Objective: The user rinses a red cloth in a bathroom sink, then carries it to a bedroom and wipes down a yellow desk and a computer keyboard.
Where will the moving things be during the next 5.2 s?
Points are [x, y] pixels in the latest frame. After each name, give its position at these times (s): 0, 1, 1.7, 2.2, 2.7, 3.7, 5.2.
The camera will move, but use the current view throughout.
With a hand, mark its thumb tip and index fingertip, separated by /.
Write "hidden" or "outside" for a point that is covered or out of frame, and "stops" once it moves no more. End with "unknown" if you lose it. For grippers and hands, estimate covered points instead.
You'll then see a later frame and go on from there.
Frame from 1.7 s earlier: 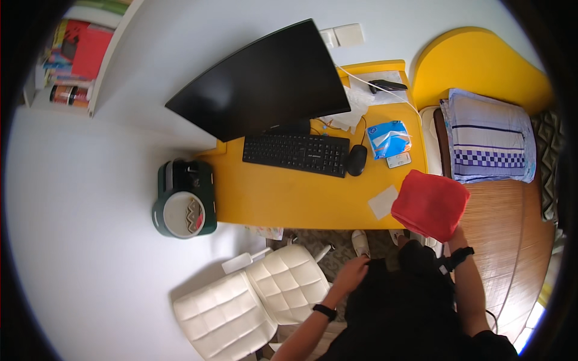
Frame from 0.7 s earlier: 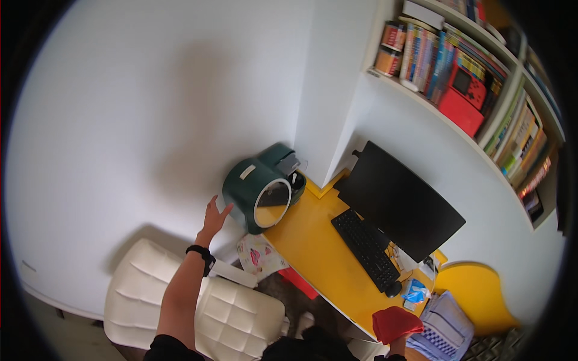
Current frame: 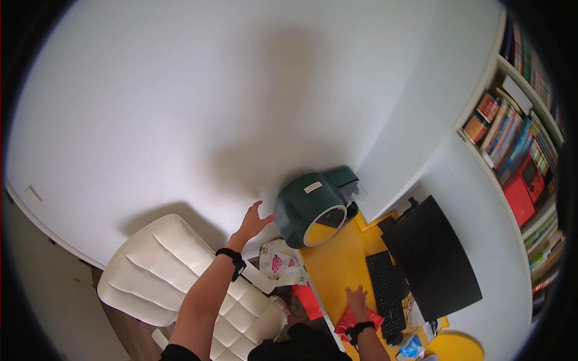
dark green cosmetics organizer with mirror: [316, 208] [335, 221] [349, 235] [349, 234] [346, 237] [341, 217] [335, 207]
left hand: [281, 212]/[265, 198] [313, 224]/[294, 223] [344, 276]/[328, 267] [327, 183]/[320, 177] [321, 199]/[313, 191] [307, 256]/[285, 236] [300, 244]/[282, 227]
right hand: [348, 286]/[363, 282] [331, 273]/[330, 267] [333, 291]/[359, 277] [321, 279]/[354, 276] [331, 279]/[361, 273] [355, 240]/[376, 226] [364, 326]/[375, 316]

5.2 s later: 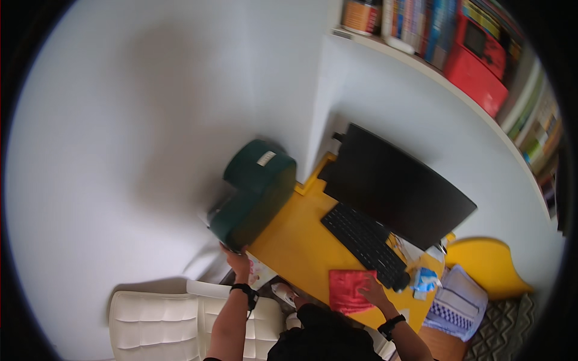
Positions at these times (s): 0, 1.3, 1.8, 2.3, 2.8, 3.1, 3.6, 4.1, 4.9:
red cloth: [350, 291] [358, 290] [344, 285] [345, 289] [355, 292] [394, 320] [439, 323] [421, 319] [424, 294]
left hand: [248, 244]/[221, 239] [340, 296]/[334, 295] [327, 285]/[319, 290] [328, 297]/[320, 296] [337, 294]/[335, 290] [380, 321]/[379, 312] [420, 316]/[417, 315] [361, 293]/[360, 281] [366, 293]/[360, 278]
right hand: [357, 288]/[365, 272] [374, 311]/[373, 309] [382, 332]/[380, 331] [375, 322]/[374, 320] [372, 322]/[372, 318] [387, 333]/[402, 318] [418, 330]/[434, 320] [396, 332]/[410, 314] [404, 307]/[412, 297]

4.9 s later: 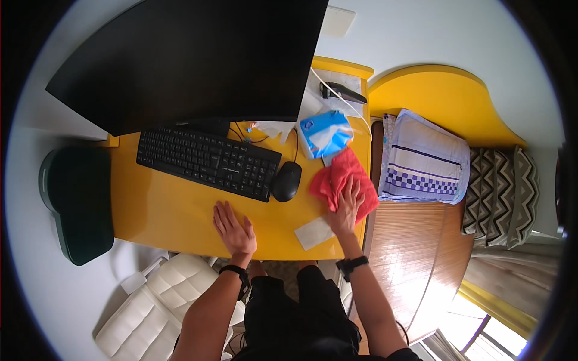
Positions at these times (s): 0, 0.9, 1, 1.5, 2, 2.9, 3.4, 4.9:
red cloth: [343, 186] [324, 223] [324, 223] [347, 177] [336, 201] [342, 186] [322, 227] hidden
right hand: [329, 204]/[336, 186] [307, 240]/[315, 222] [303, 238]/[314, 222] [329, 189]/[340, 171] [318, 218]/[328, 198] [323, 195]/[337, 180] [300, 246]/[311, 226] unknown

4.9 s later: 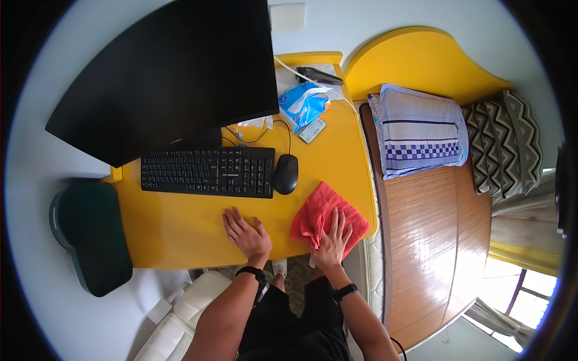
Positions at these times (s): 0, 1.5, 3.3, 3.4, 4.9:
red cloth: hidden [320, 210] [332, 149] [331, 149] [313, 228]

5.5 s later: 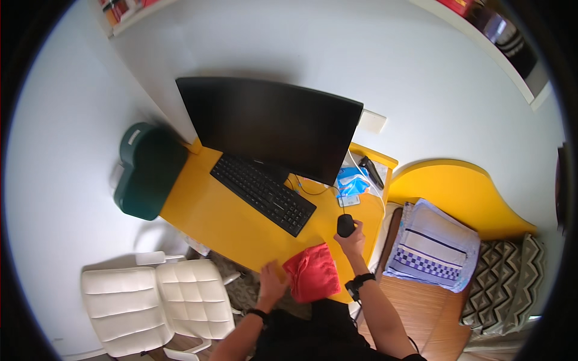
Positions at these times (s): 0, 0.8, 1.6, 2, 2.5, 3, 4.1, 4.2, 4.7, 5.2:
red cloth: [312, 273] [304, 268] [357, 208] [316, 184] [308, 224] [274, 194] [300, 232] [307, 231] [302, 225] [291, 219]
black computer mouse: [345, 226] [351, 229] [376, 206] [326, 208] [319, 224] [313, 237] [368, 234] stops
left hand: [291, 271]/[277, 258] [305, 258]/[301, 253] [368, 214]/[365, 196] [318, 180]/[321, 164] [306, 216]/[310, 198] [261, 172]/[279, 166] [277, 206]/[287, 202] [287, 202]/[297, 201] [297, 210]/[297, 203] [295, 194]/[296, 195]
right hand: [339, 232]/[357, 219] [352, 216]/[341, 220] [369, 190]/[370, 172] [324, 209]/[339, 188] [329, 175]/[339, 154] [322, 225]/[327, 210] [352, 226]/[345, 221] [350, 231]/[325, 222] [316, 228]/[317, 215] [264, 254]/[307, 221]

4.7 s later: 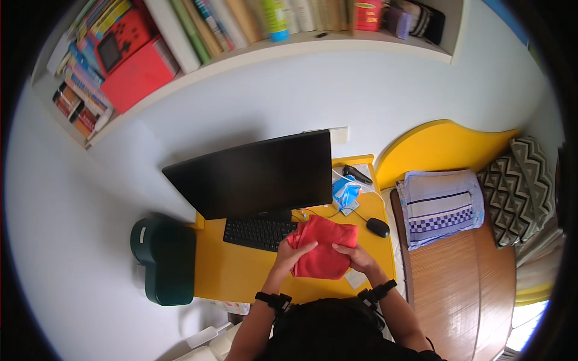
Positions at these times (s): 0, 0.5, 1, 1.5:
red cloth: [322, 247] [309, 248] [302, 250] [348, 260]
left hand: [313, 237]/[309, 232] [304, 227]/[304, 227] [292, 230]/[296, 231] [228, 235]/[221, 233]
right hand: [335, 243]/[329, 234] [305, 284]/[325, 242] [306, 261]/[317, 241] [359, 252]/[356, 250]

